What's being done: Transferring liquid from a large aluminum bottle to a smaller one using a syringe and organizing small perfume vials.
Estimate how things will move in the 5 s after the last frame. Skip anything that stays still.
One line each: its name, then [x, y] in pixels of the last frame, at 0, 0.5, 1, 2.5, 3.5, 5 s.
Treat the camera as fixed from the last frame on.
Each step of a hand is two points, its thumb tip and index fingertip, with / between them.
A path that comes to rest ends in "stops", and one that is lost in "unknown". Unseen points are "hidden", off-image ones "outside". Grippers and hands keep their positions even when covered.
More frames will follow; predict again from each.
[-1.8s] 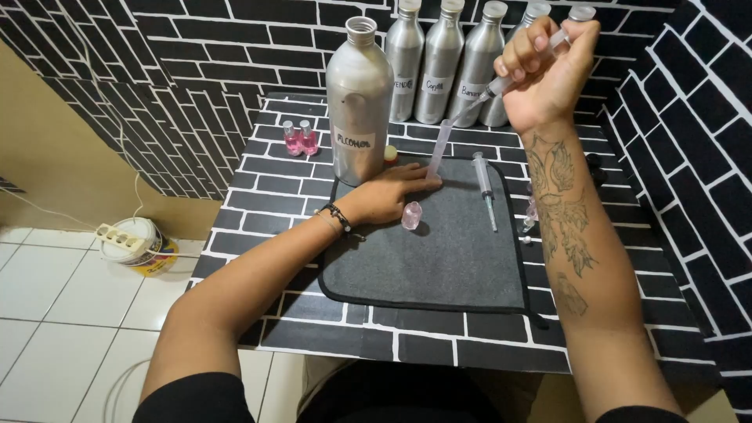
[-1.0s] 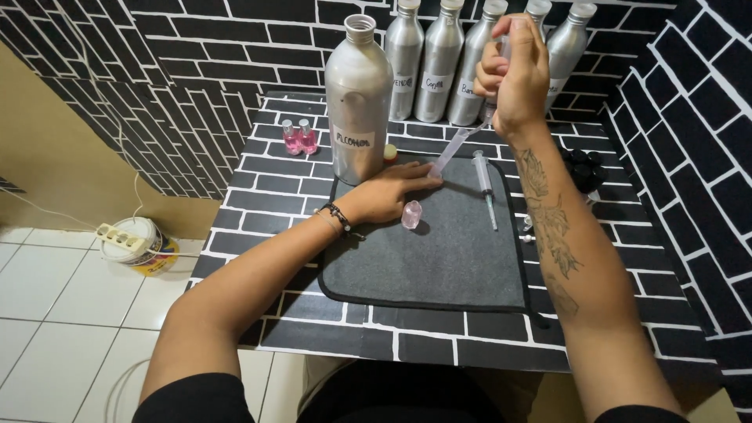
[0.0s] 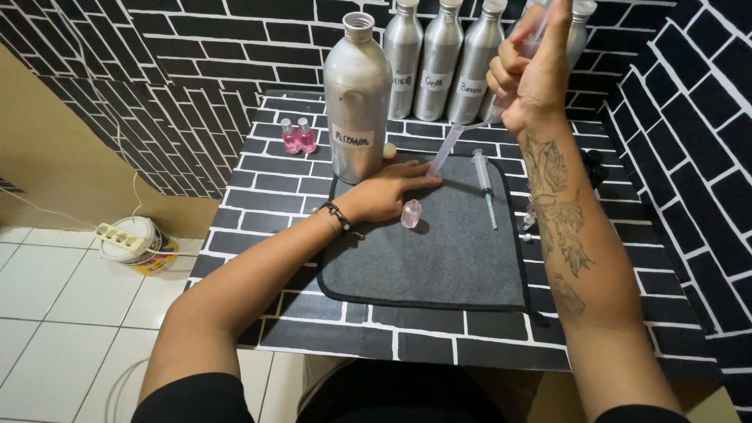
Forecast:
clear syringe with long flexible tube: [511, 78] [514, 74] [518, 64] [528, 62] [535, 57] [615, 33]
right hand: [567, 2]/[520, 44] [602, 9]/[528, 38] [659, 15]/[568, 49] [612, 8]/[584, 34] [635, 1]/[591, 26] outside

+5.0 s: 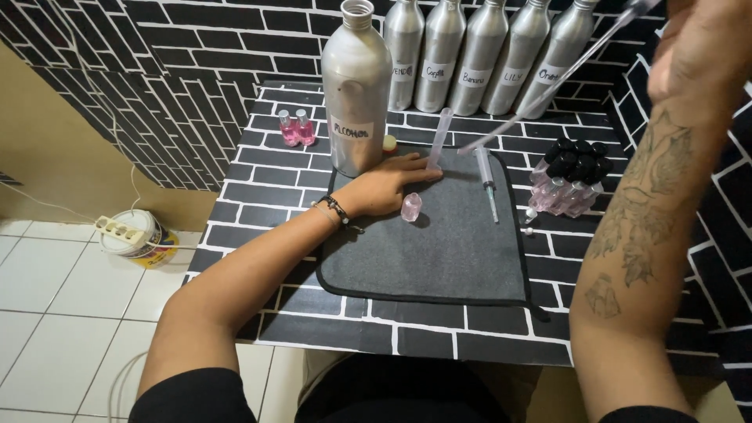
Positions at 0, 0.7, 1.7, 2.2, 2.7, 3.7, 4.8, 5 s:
clear syringe with long flexible tube: [623, 21] [470, 164] [463, 178] stops
clear plastic graduated cylinder: [439, 137] [439, 137] [439, 137] [436, 141] [445, 127] [496, 73] [487, 86] [482, 87]
left hand: [407, 188]/[445, 173] [405, 188]/[444, 174] [401, 186]/[443, 175] [403, 187]/[444, 173] [405, 189]/[441, 153] [394, 197]/[411, 187] stops
right hand: outside [453, 148]/[461, 121] [453, 154]/[454, 135] [434, 143]/[429, 129] [444, 123]/[440, 108] [506, 61]/[502, 38] [490, 68]/[494, 42] [488, 70]/[493, 47]

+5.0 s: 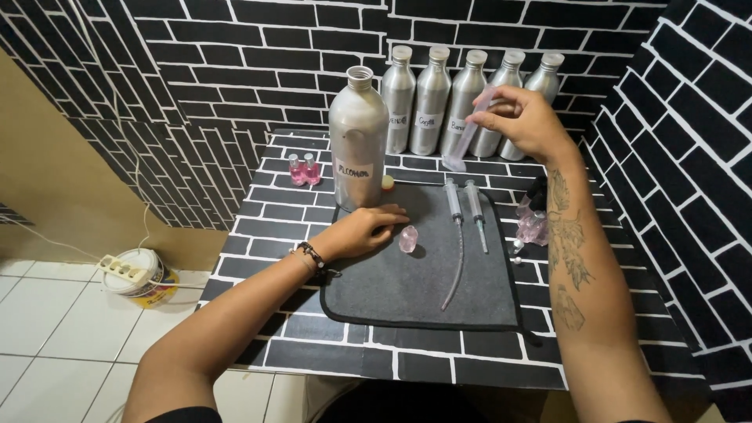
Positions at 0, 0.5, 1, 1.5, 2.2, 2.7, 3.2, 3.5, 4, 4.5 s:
left hand: [391, 228]/[410, 221] [390, 229]/[411, 221] [391, 229]/[410, 221] [390, 229]/[410, 221] [391, 228]/[411, 220] [390, 228]/[410, 220] [390, 228]/[410, 221] [391, 228]/[411, 220] [391, 238]/[412, 224] [408, 258]/[416, 231]

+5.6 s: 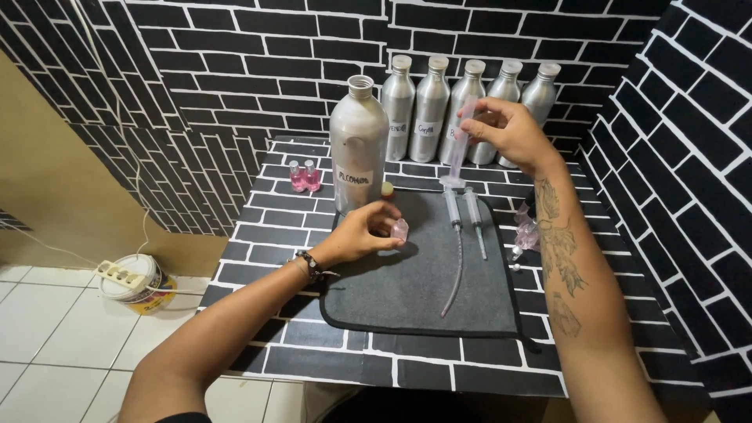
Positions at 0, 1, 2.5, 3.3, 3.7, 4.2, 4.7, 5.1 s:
clear plastic graduated cylinder: [461, 145] [462, 145] [449, 194] [450, 200] [444, 207] stops
small pale pink glass vial: [399, 231] [400, 230] [402, 226] [400, 217] stops
left hand: [404, 246]/[403, 216] [405, 247]/[396, 223] [406, 241]/[398, 219] [402, 230]/[403, 209] stops
right hand: [460, 122]/[461, 109] [460, 123]/[460, 110] [445, 182]/[458, 159] [447, 205]/[441, 180] [442, 214]/[431, 192] [439, 217]/[428, 197] stops

